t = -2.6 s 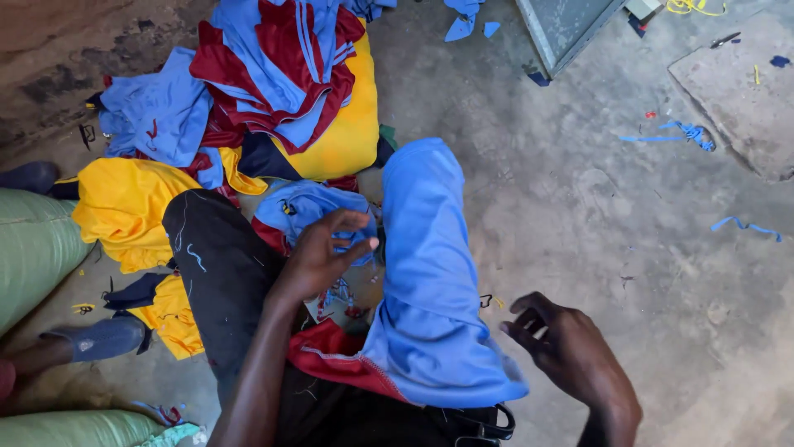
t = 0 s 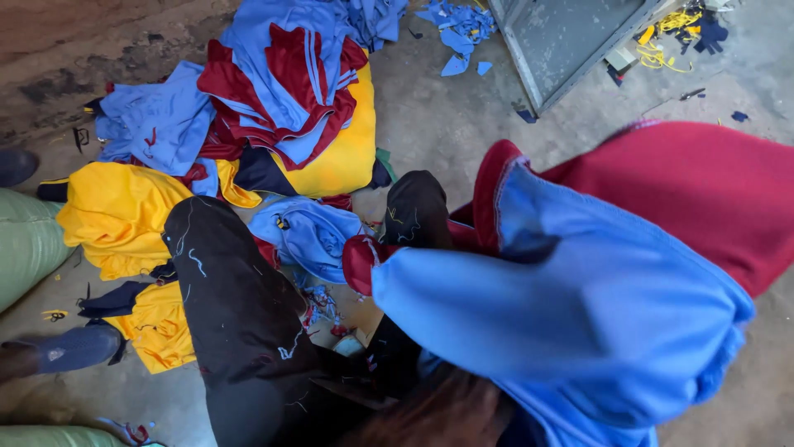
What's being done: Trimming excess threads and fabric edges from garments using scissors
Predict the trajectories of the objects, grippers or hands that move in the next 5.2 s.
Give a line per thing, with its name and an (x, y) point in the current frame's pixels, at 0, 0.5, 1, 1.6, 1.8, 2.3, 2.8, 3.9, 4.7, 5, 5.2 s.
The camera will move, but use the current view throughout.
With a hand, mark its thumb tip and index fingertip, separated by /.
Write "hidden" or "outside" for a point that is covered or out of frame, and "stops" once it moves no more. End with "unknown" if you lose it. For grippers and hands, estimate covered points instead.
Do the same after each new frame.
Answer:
blue and maroon jersey: hidden hidden (374, 337) (419, 281) (434, 286) (431, 296) (463, 276) (447, 286) (467, 289) (471, 291) (479, 282)

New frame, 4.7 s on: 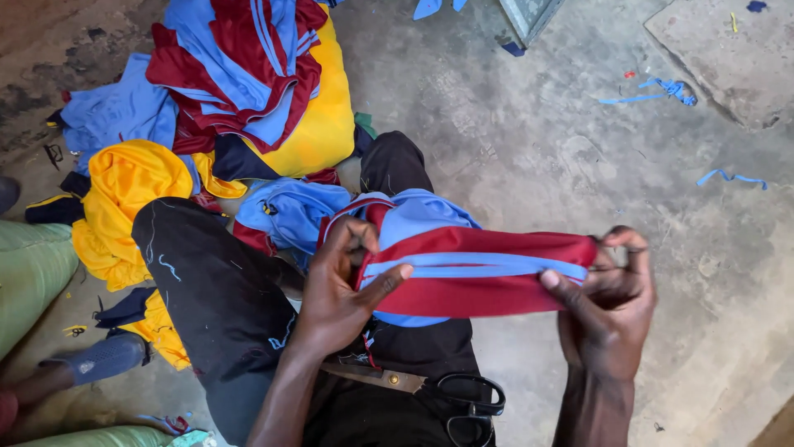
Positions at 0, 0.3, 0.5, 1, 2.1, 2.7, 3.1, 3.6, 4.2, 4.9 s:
blue and maroon jersey: (440, 261) (445, 261) (457, 250) (419, 240) (459, 247) (407, 255) (422, 249) (426, 255) (400, 251) (425, 260)
black-handled tailor's scissors: (413, 384) (413, 384) (413, 384) (413, 384) (413, 384) (413, 384) (411, 377) (416, 386) (558, 381) (589, 317)
left hand: (407, 268)/(374, 254) (422, 265)/(402, 249) (405, 246)/(396, 230) (453, 262)/(462, 258) (399, 263)/(394, 244) (345, 248)/(350, 223) (402, 245)/(432, 221) (423, 265)/(437, 254) (475, 270)/(477, 247) (467, 221)/(469, 214)
right hand: (550, 273)/(603, 245) (561, 254)/(620, 248) (600, 243)/(649, 245) (488, 283)/(476, 258) (660, 233)/(670, 236) (647, 242)/(640, 236) (457, 380)/(459, 374) (463, 424)/(446, 392) (643, 433)/(627, 396) (627, 382)/(636, 354)

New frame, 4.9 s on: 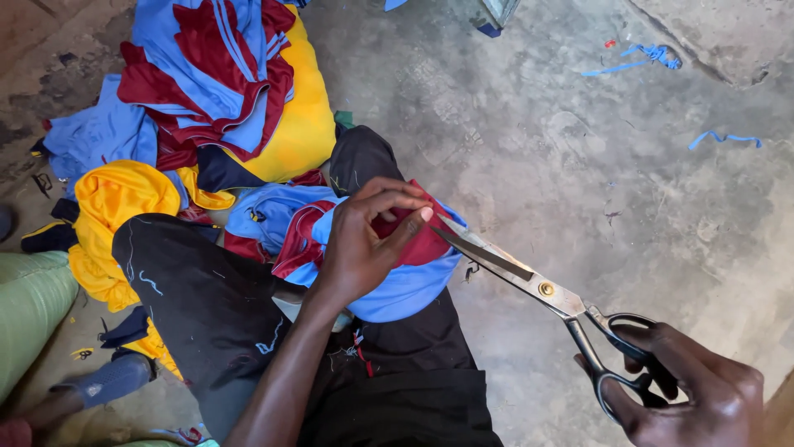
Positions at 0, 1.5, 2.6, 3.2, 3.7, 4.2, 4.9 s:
blue and maroon jersey: (391, 258) (405, 261) (383, 257) (390, 258) (372, 248) (451, 244) (377, 236)
black-handled tailor's scissors: (561, 299) (541, 297) (431, 390) stops
left hand: (429, 215)/(432, 207) (459, 203)/(454, 207) (336, 239)/(310, 241) (323, 251)/(323, 230) (307, 218)/(298, 213) (269, 217)/(247, 223) (213, 204)/(206, 199)
right hand: (607, 361)/(613, 332) (577, 358)/(586, 334) (488, 397)/(468, 373) (512, 262)/(529, 235) (446, 236)/(457, 256) (536, 181)/(551, 179) (542, 184)/(553, 169)

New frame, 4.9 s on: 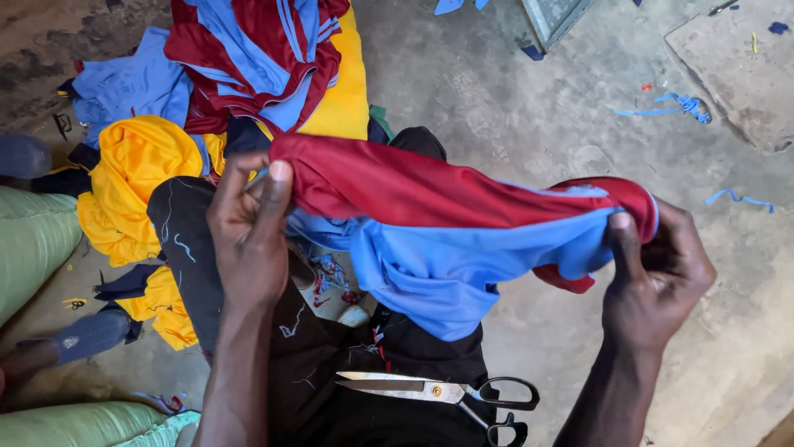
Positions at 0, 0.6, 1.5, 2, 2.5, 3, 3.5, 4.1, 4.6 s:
blue and maroon jersey: (447, 236) (425, 227) (380, 194) (392, 228) (410, 264) (412, 283) (399, 309) (296, 135) outside
left hand: (294, 176)/(284, 169) (398, 292)/(414, 269) (274, 194)/(290, 187) (206, 238)/(232, 203) (421, 185)/(406, 148) (407, 208)/(404, 201) (391, 273)/(398, 228) (232, 88)/(209, 63) (193, 52)/outside
right hand: (615, 213)/(627, 200) (452, 307)/(456, 286) (450, 276)/(455, 241) (552, 302)/(566, 303) (447, 280)/(441, 269) (439, 313)/(434, 308) (409, 269)/(414, 245) (293, 52)/(303, 42) (251, 11)/outside

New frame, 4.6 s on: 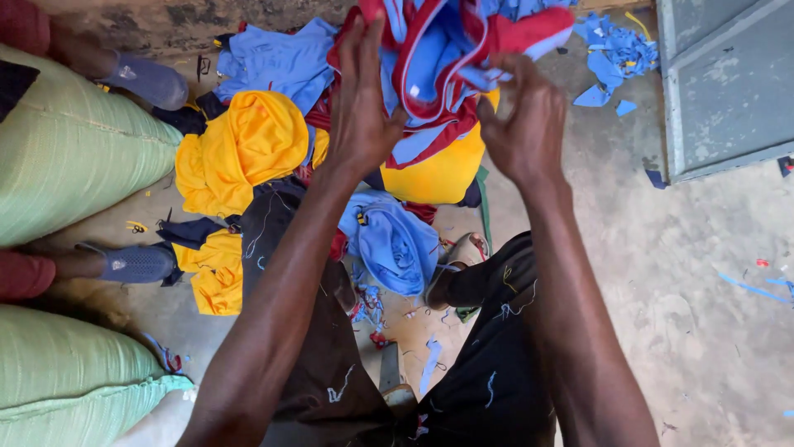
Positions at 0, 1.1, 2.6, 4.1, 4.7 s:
blue and maroon jersey: (434, 62) (432, 121) stops
blue and maroon jersey: (391, 242) (375, 229) outside outside outside
left hand: (398, 110)/(384, 28) (408, 258)/(405, 253) outside (553, 355)/(549, 350) (557, 346)/(548, 340)
right hand: (481, 102)/(488, 74) (428, 217)/(433, 216) (624, 441)/(643, 407) outside outside

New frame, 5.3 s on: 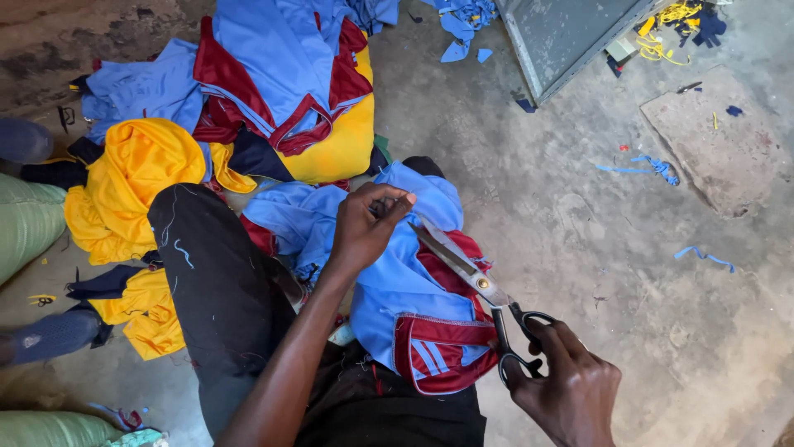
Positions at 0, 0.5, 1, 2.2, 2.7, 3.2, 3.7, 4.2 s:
black-handled tailor's scissors: (491, 292) (486, 281) (537, 296) (525, 321) (485, 337) (476, 322) (485, 337) (484, 321)
blue and maroon jersey: (422, 279) (421, 275) (414, 265) (438, 270) (438, 269) (441, 271) (445, 277) (447, 275)
left hand: (413, 198)/(411, 203) (413, 200)/(415, 192) (475, 285)/(467, 256) (397, 214)/(391, 199) (408, 224)/(401, 227) (427, 240)/(423, 239) (415, 234)/(416, 240) (418, 241)/(417, 253)
right hand: (517, 354)/(526, 323) (511, 344)/(513, 323) (523, 347)/(536, 339) (499, 361)/(515, 377) (499, 402)/(509, 376) (476, 388)/(495, 363) (486, 400)/(502, 377) (474, 369)/(490, 368)

